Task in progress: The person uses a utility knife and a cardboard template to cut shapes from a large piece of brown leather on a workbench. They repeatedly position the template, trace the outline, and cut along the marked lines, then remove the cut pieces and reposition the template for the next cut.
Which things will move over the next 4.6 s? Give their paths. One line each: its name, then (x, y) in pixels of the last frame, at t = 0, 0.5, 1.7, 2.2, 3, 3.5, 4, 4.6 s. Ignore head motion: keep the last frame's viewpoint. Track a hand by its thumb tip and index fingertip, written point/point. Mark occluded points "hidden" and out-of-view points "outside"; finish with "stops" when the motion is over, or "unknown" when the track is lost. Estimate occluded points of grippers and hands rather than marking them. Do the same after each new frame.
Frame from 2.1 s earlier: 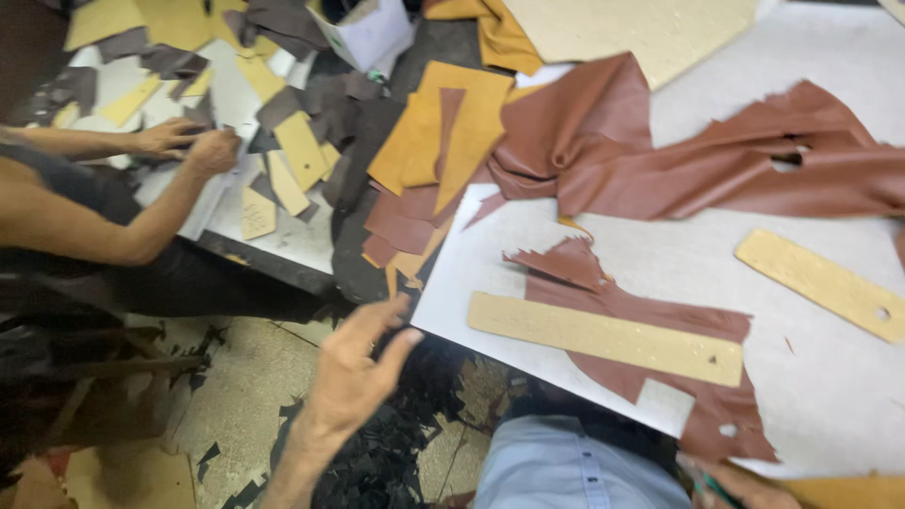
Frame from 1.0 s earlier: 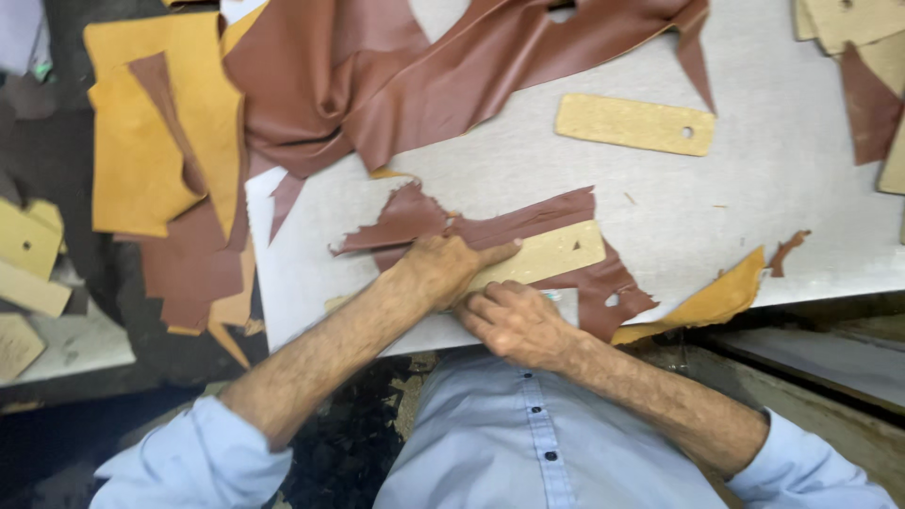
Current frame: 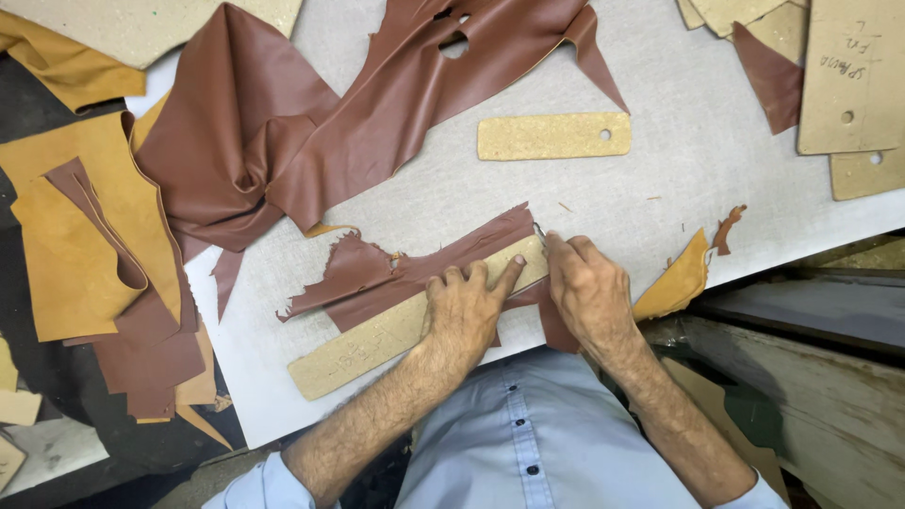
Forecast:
long cardboard template with triangular hole: (420, 318) (420, 318) (384, 278) (374, 279) (382, 269) (382, 269) (382, 269) (372, 282)
teal utility knife: (547, 245) (615, 327) (414, 307) (514, 400) (534, 332) (560, 302) (582, 277) (554, 296)
rectangular brown leather piece: hidden hidden (483, 291) (483, 291) (391, 313) (384, 331) (223, 326) (123, 302)
brown and yellow leather scrap strip: (679, 280) (679, 280) (679, 280) (679, 280) (625, 315) (627, 267) (644, 262) (638, 264)
left hand: (485, 310)/(517, 259) (471, 312)/(499, 264) (396, 303)/(355, 268) (405, 303)/(372, 269) (354, 330)/(339, 299) (323, 333)/(322, 333) (179, 330)/(199, 309) (348, 375)/(299, 343)
right hand: (555, 252)/(553, 230) (603, 320)/(606, 302) (424, 332)/(420, 304) (497, 397)/(504, 370) (504, 328)/(524, 314) (553, 306)/(544, 290) (568, 290)/(562, 276) (537, 303)/(544, 283)

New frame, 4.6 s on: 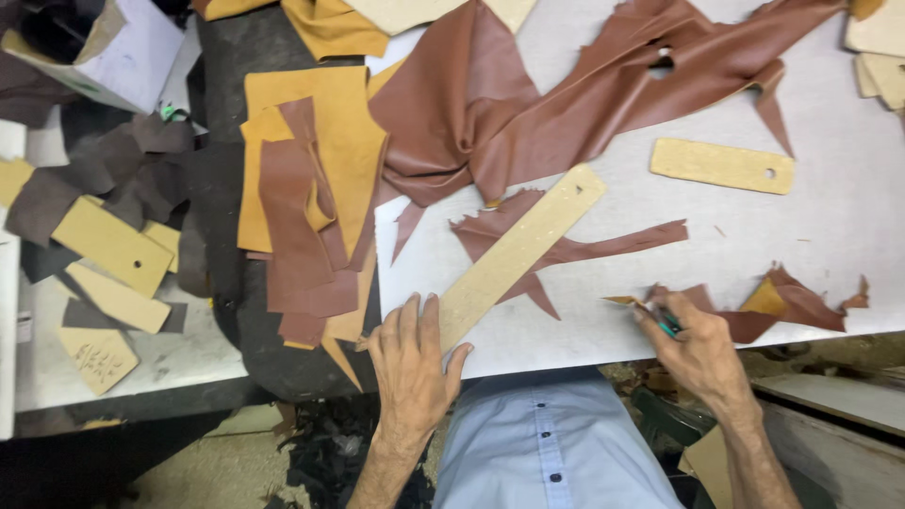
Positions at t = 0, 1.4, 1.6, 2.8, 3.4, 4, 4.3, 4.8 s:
long cardboard template with triangular hole: (506, 264) (385, 268) stops
short cardboard template with round hole: (723, 165) (723, 165) (723, 165) (723, 165) (723, 165) (712, 171) (798, 159) outside
teal utility knife: (665, 320) (694, 301) (687, 305) (698, 347) (729, 238) (722, 186) (831, 207) (773, 69)
small ragged brown leather piece: (552, 252) (566, 239) (608, 259) (574, 383) hidden hidden hidden hidden
brown and yellow leather scrap strip: (764, 304) (661, 285) (677, 282) (632, 362) hidden hidden hidden hidden
left hand: (463, 348)/(433, 304) (555, 273)/(546, 256) (628, 305)/(620, 238) (531, 398)/(547, 389) (562, 401)/(531, 396) (600, 392)/(568, 394) (578, 417)/(559, 399) (527, 239)/(522, 204)
right hand: (646, 323)/(654, 306) (666, 292)/(691, 261) (661, 302)/(685, 270) (678, 338)/(688, 316) (714, 237)/(735, 204) (702, 210)/(716, 168) (785, 219)/(783, 221) (738, 52)/(741, 64)

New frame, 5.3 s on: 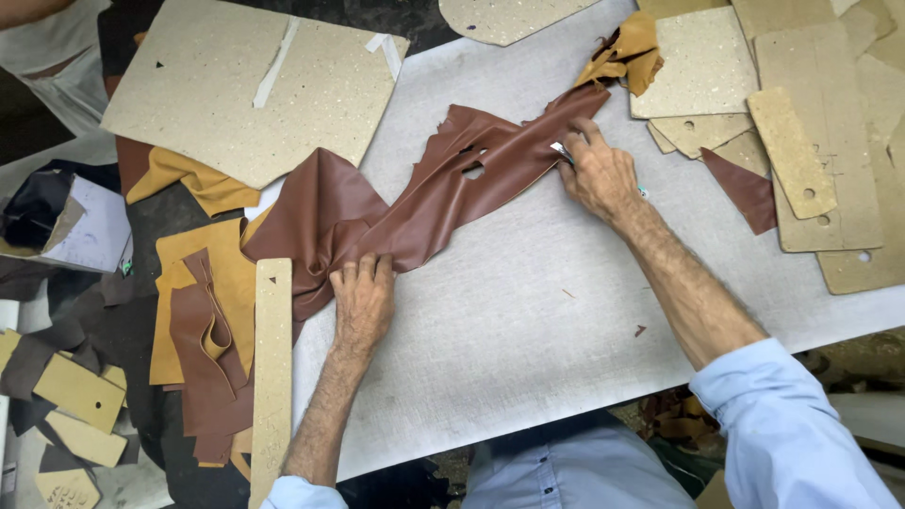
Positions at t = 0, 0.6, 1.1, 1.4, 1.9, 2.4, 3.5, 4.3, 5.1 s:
teal utility knife: (580, 161) (752, 234) (585, 341) (655, 287) (626, 202) (735, 383) (627, 238) hidden hidden
large brown leather piece with holes: (460, 177) (609, 231) (403, 313) (431, 314) (463, 305) (527, 397) (450, 255) (581, 288) (552, 237)
left hand: (397, 266)/(390, 242) (413, 283)/(420, 264) (177, 405)/(154, 380) (313, 401)/(258, 374) (454, 271)/(446, 261) (163, 484)/(173, 476) (323, 350)/(271, 310) (437, 394)/(418, 356) (276, 265)/(267, 275)
right hand: (548, 150)/(548, 115) (740, 215)/(743, 214) (532, 358)/(520, 345) (634, 274)/(641, 260) (579, 192)/(562, 168) (698, 378)/(689, 373) (597, 249)/(632, 240) (809, 253)/(811, 261) (837, 119)/(814, 149)

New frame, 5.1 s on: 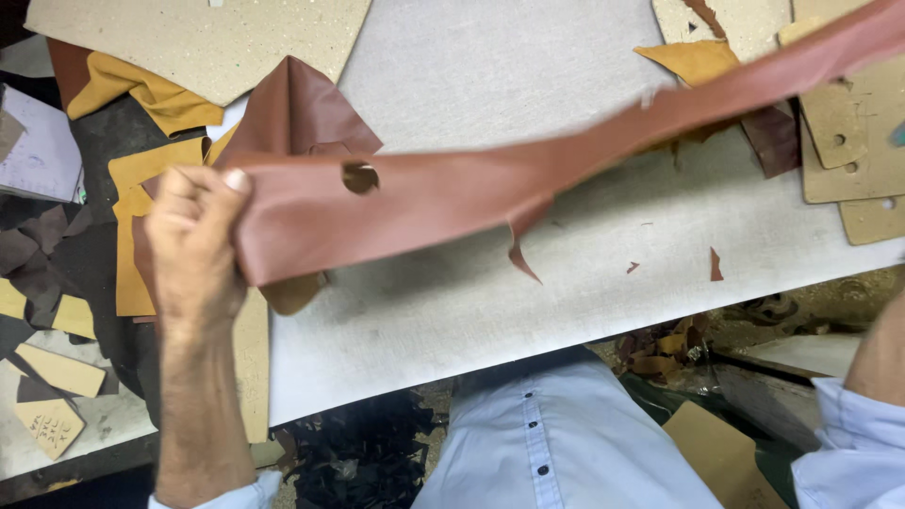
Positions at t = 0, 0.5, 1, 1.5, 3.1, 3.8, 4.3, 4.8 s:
long cardboard template with triangular hole: (252, 339) (252, 339) (252, 339) (252, 339) (252, 339) (252, 339) (244, 282) (466, 288)
teal utility knife: hidden hidden hidden (665, 254) (681, 292) hidden hidden (677, 313)
large brown leather piece with holes: (552, 163) (621, 175) (594, 190) (579, 180) (570, 205) (586, 199) stops
left hand: (242, 186)/(232, 197) (375, 268)/(361, 240) (331, 308)/(319, 299) (334, 321)/(311, 306) (400, 356)/(319, 325) (513, 368)/(498, 335) (288, 351)/(240, 336) (439, 337)/(403, 287)
right hand: (878, 33)/(845, 71) (873, 133)/(867, 149) unknown

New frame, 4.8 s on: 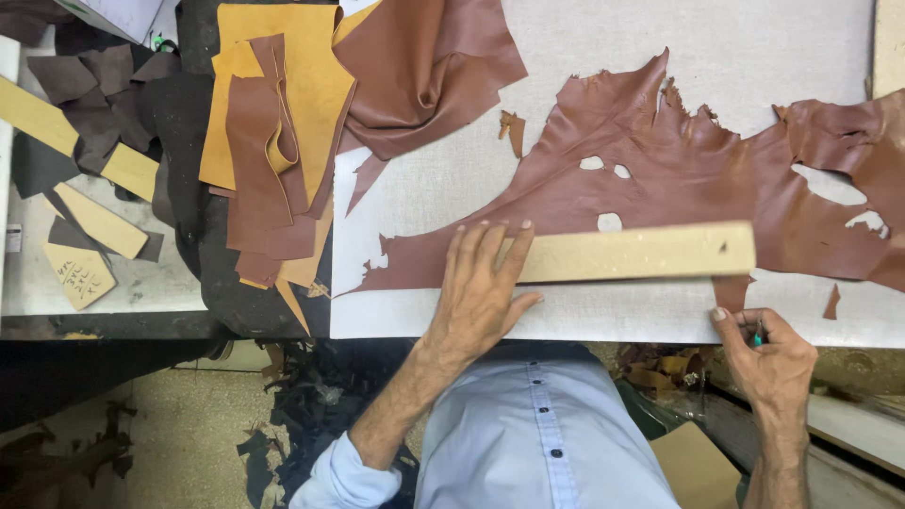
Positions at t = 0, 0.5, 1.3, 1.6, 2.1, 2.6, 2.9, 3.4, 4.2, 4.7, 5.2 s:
long cardboard template with triangular hole: (611, 253) (611, 271) (593, 261) (593, 261) (603, 259) (598, 261) (591, 261) (588, 261) (600, 259) stops
teal utility knife: (756, 338) (756, 319) (744, 307) (744, 311) (747, 311) (748, 312) (740, 316) (731, 313) (789, 335) (744, 300) (738, 263)
left hand: (527, 295)/(512, 234) (483, 302)/(471, 277) (453, 302)/(447, 290) (453, 302)/(449, 294) (463, 300)/(458, 295) (463, 300)/(459, 295) (455, 302)/(449, 298) (447, 302)/(442, 299) (544, 331)/(544, 313) (653, 299)/(667, 265) (647, 288)/(684, 248)
right hand: (720, 316)/(731, 326) (737, 303)/(755, 283) (728, 294)/(731, 271) (726, 297)/(727, 272) (737, 299)/(733, 278) (737, 295)/(734, 277) (730, 304)/(731, 273) (720, 305)/(725, 273) (776, 330)/(793, 314) (726, 301)/(742, 289) (732, 266)/(750, 248)

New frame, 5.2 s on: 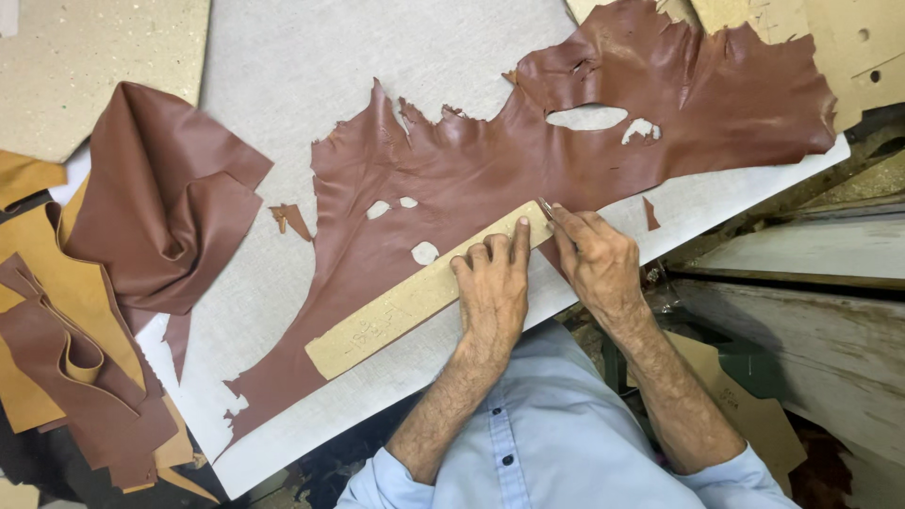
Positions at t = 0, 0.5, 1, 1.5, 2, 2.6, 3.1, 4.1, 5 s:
teal utility knife: (554, 219) (547, 215) (575, 246) (608, 225) (589, 222) (395, 283) (412, 297) (635, 171) hidden
left hand: (511, 268)/(518, 220) (511, 283)/(522, 224) (502, 267)/(525, 218) (493, 272)/(523, 223) (507, 281)/(524, 235) (517, 380)/(448, 316) (520, 392)/(451, 327) (491, 395)/(421, 317) (414, 282)/(438, 263)
right hand: (552, 224)/(555, 202) (559, 236)/(553, 210) (585, 255)/(575, 239) (559, 270)/(536, 252) (610, 233)/(597, 217) (369, 323)/(331, 313) (378, 343)/(345, 322) (583, 197)/(561, 182) (351, 360)/(347, 345)

